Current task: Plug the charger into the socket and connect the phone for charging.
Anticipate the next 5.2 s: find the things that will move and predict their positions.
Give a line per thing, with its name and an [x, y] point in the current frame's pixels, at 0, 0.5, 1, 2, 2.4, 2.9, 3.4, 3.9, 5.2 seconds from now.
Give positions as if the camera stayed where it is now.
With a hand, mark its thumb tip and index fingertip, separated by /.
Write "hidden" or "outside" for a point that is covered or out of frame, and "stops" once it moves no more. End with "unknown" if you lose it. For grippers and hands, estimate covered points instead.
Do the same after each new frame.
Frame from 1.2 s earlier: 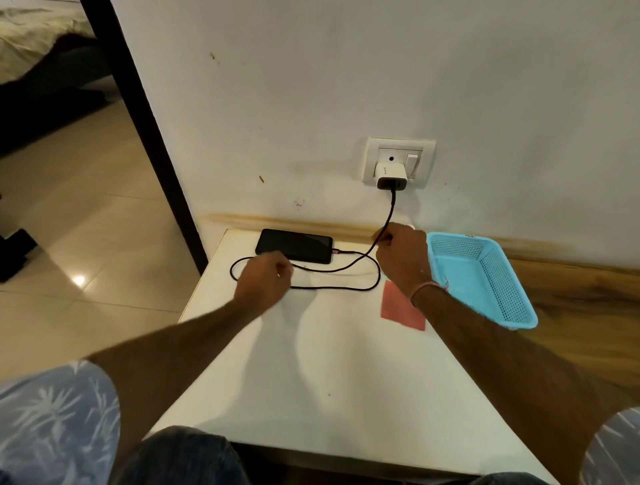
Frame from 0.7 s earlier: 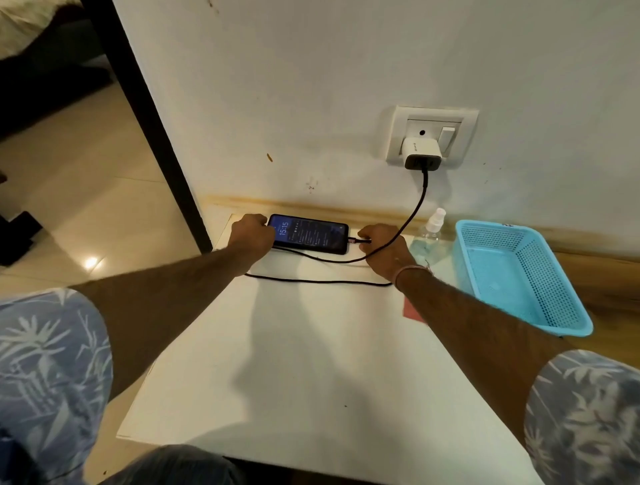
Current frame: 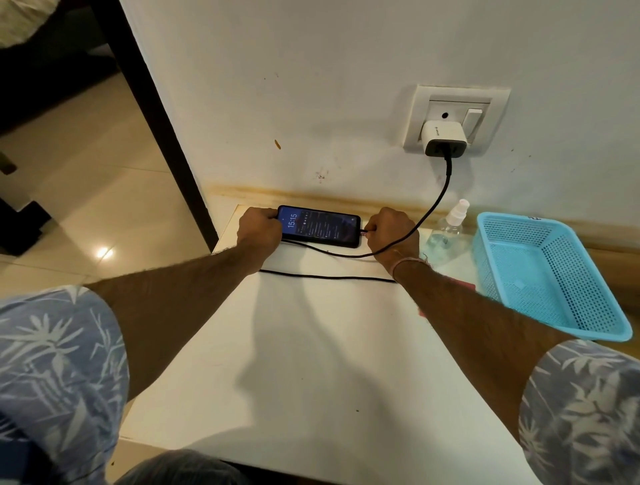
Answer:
left hand: [270, 222]/[281, 214] [274, 226]/[285, 217] [308, 242]/[291, 203] [314, 249]/[314, 212] [315, 247]/[315, 212] [314, 246]/[314, 212] [316, 245]/[310, 208] [283, 248]/[266, 209] [404, 286]/[419, 270]
right hand: [375, 230]/[369, 231] [371, 230]/[366, 231] [367, 235]/[365, 231] [364, 231]/[361, 228] [366, 229]/[363, 225] [365, 229]/[364, 224] [368, 236]/[369, 225] [367, 273]/[371, 251] [449, 261]/[447, 255]

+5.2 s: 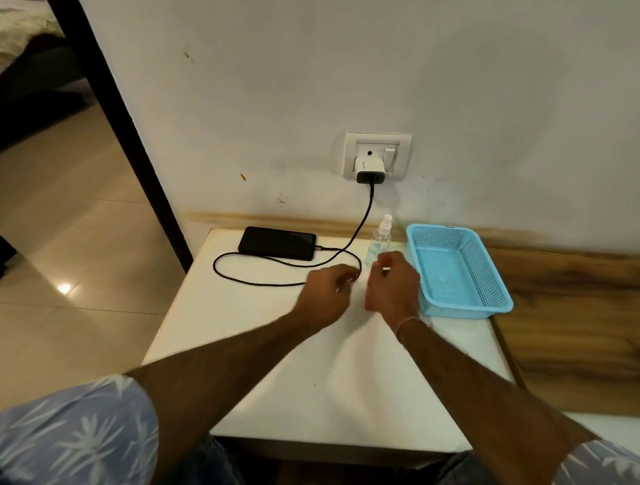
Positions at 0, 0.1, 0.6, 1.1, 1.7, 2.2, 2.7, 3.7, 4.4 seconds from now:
small clear spray bottle: [380, 242] [380, 242] [387, 233] [439, 198] [432, 234] stops
small red cloth: [371, 300] [371, 300] [371, 300] [371, 300] [371, 300] [371, 300] [386, 294] [458, 253] [450, 261]
left hand: [347, 283]/[359, 270] [377, 267]/[384, 251] [389, 242]/[389, 232] [437, 206]/[434, 205] [425, 241]/[430, 236] [398, 255]/[401, 247] [380, 315]/[372, 284] [437, 258]/[418, 254] [422, 275]/[410, 252]
right hand: [381, 261]/[380, 257] [390, 255]/[391, 247] [389, 237]/[384, 239] [441, 207]/[441, 202] [441, 240]/[438, 229] [450, 241]/[451, 221] [384, 326]/[381, 306] [484, 265]/[468, 243] [446, 266]/[441, 260]

